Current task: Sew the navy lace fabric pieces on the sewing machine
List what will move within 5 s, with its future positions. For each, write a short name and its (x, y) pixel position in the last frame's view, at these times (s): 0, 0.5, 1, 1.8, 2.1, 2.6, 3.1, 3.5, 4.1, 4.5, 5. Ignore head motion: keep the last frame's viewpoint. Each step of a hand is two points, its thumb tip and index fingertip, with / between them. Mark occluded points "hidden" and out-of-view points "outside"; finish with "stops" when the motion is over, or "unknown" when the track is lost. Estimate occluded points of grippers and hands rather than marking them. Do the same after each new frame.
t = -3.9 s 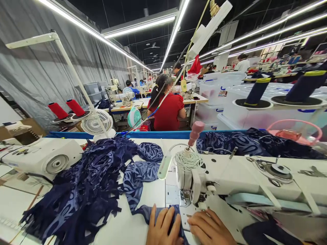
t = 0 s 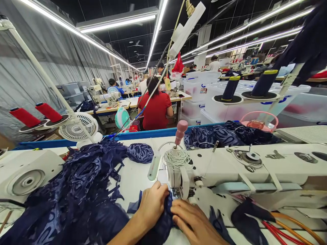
navy lace bra band with mesh wings: (176, 216) (176, 225) (177, 227) (185, 233) (185, 228) (186, 226) (187, 227) (186, 226) (187, 227) (180, 223) (181, 220)
joined pair of navy lace bra cups: (153, 228) (154, 233) (155, 231) (151, 214) (153, 210) (153, 208) (152, 211) (151, 212) (148, 219) (150, 214) (151, 210)
left hand: (164, 194)/(167, 199) (165, 209)/(166, 211) (166, 209)/(165, 210) (177, 213)/(177, 204) (176, 206)/(179, 200) (176, 206)/(178, 198) (174, 205)/(177, 198) (170, 206)/(177, 199) (169, 233)/(172, 223) (170, 208)/(174, 211) (177, 217)/(180, 216)

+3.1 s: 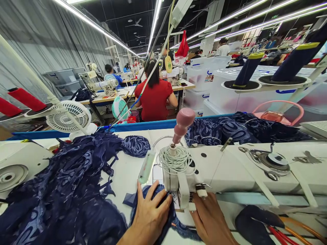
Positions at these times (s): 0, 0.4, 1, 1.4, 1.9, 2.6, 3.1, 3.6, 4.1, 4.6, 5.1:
navy lace bra band with mesh wings: (182, 230) (181, 228) (182, 229) (175, 225) (176, 222) (175, 207) (175, 210) (175, 204) (187, 221) (185, 232) (177, 230)
joined pair of navy lace bra cups: (144, 211) (143, 212) (140, 217) (141, 215) (143, 210) (142, 202) (143, 203) (144, 200) (141, 198) (143, 203) (144, 204)
left hand: (169, 204)/(173, 197) (165, 204)/(173, 197) (162, 234)/(166, 222) (165, 210)/(168, 211) (172, 220)/(175, 217) (169, 200)/(174, 200) (168, 206)/(173, 204) (169, 201)/(174, 200) (159, 204)/(169, 199) (163, 202)/(171, 207) (168, 209)/(173, 208)
right hand: (194, 204)/(184, 190) (193, 205)/(184, 197) (194, 239)/(183, 228) (176, 239)/(175, 231) (178, 242)/(176, 231) (177, 230)/(174, 213) (172, 239)/(174, 218) (175, 234)/(173, 212) unknown

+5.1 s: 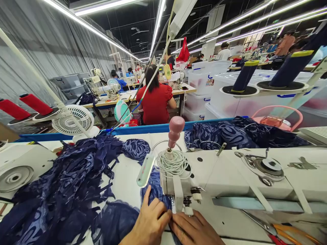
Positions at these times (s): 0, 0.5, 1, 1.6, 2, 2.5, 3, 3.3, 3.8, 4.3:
navy lace bra band with mesh wings: (175, 235) (177, 237) (175, 241) (173, 233) (172, 232) (172, 232) (169, 223) stops
joined pair of navy lace bra cups: (143, 208) (142, 207) (143, 208) (139, 204) (143, 200) stops
left hand: (166, 213)/(171, 212) (163, 207)/(170, 200) (164, 217)/(171, 212) (155, 212)/(164, 210) (165, 215)/(171, 209) (168, 218)/(172, 211) (168, 211)/(172, 203) (163, 205)/(169, 199) (163, 211)/(170, 209) (168, 209)/(172, 202)
right hand: (180, 233)/(171, 224) (184, 230)/(171, 218) (178, 239)/(172, 229) (178, 237)/(172, 230) (176, 236)/(172, 235) (177, 234)/(173, 234) unknown

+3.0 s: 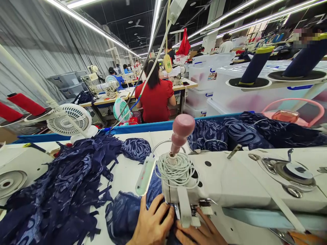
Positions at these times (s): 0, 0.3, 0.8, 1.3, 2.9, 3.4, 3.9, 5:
navy lace bra band with mesh wings: (173, 231) (172, 229) (173, 230) (173, 228) (174, 223) (168, 210) (170, 208) (167, 207)
joined pair of navy lace bra cups: (142, 206) (142, 204) (142, 209) (142, 206) (146, 204) (152, 202) (148, 196) (149, 199)
left hand: (171, 218)/(175, 208) (165, 211)/(171, 204) (165, 218)/(172, 215) (171, 216)/(175, 207) (165, 221)/(173, 218) (161, 221)/(159, 220) (166, 211)/(169, 200) (163, 213)/(173, 213)

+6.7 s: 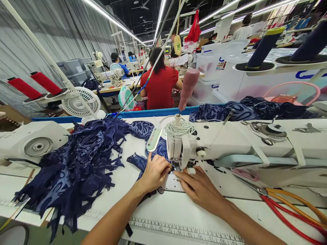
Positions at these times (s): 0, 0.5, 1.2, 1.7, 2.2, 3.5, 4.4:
navy lace bra band with mesh wings: (163, 155) (163, 156) (163, 156) (164, 159) (163, 159) (163, 157) (161, 183)
joined pair of navy lace bra cups: (153, 156) (153, 157) (154, 156) (155, 159) (156, 159) (153, 152) (150, 170)
left hand: (167, 168)/(170, 170) (168, 170)/(171, 172) (167, 171)/(172, 174) (164, 174)/(173, 174) (165, 170)/(174, 171) (162, 163)/(165, 167) (156, 187)/(156, 188)
right hand: (183, 179)/(174, 172) (183, 179)/(174, 175) (184, 178)/(173, 174) (187, 176)/(174, 169) (187, 175)/(176, 170) (192, 173)/(186, 176) (164, 185)/(166, 191)

